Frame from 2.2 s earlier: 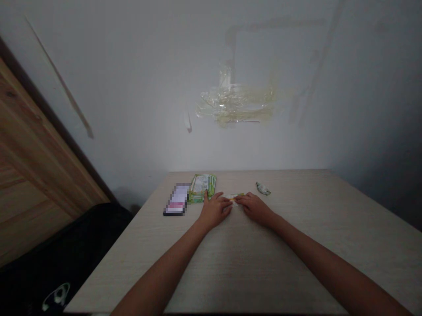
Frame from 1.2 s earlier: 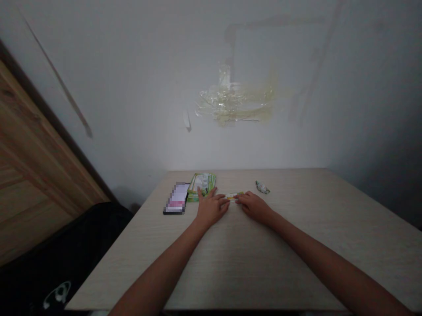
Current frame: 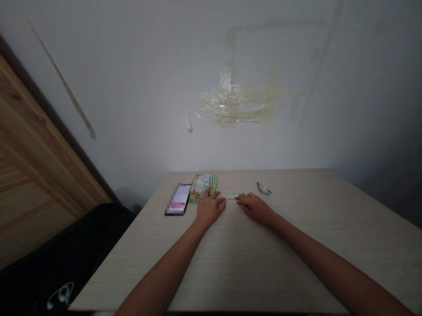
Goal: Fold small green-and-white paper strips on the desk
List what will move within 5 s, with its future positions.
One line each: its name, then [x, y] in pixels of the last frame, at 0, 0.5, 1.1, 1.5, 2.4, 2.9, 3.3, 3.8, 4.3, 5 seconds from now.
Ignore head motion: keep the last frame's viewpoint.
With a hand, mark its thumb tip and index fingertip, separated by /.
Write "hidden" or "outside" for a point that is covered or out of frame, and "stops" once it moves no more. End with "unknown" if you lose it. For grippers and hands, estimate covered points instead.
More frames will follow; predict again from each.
left hand: [226, 202]/[227, 200] [229, 203]/[231, 203] [227, 204]/[230, 202] [229, 206]/[232, 203] [231, 208]/[235, 204] [231, 209]/[236, 203] [232, 210]/[236, 204] [234, 213]/[238, 206] stops

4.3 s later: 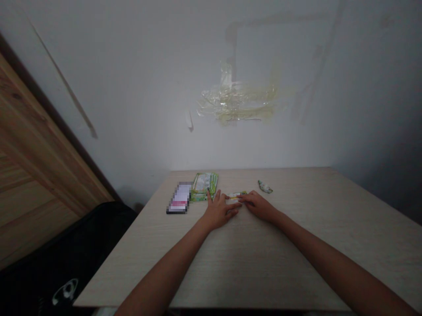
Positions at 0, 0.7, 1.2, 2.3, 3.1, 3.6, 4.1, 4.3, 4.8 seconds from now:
folded green-and-white paper strip: [234, 197] [236, 197] [236, 198] [236, 198] [237, 200] [238, 202] [236, 204] stops
right hand: [246, 203]/[237, 199] [249, 203]/[242, 201] [248, 208]/[241, 207] [248, 203]/[240, 200] [247, 205]/[239, 202] [246, 205]/[239, 203] [246, 205]/[237, 203] [246, 206]/[238, 206] [247, 206]/[237, 207]

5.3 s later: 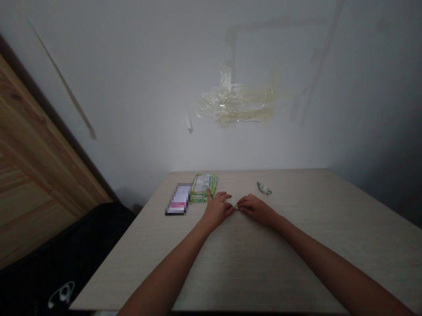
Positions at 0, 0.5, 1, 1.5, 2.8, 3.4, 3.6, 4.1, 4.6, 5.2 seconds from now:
right hand: [241, 210]/[236, 209] [241, 209]/[236, 210] [240, 210]/[236, 210] [240, 211]/[237, 209] [240, 203]/[237, 202] [241, 203]/[239, 200] [241, 203]/[239, 204] [242, 206]/[235, 204] [241, 207]/[236, 206] [242, 204]/[239, 203]

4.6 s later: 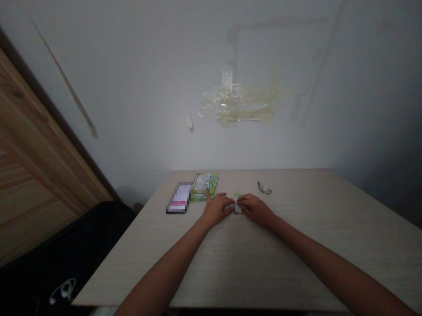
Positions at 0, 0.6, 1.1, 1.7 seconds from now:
right hand: [241, 206]/[236, 205] [242, 203]/[239, 202] [243, 199]/[241, 195] [245, 199]/[242, 196]

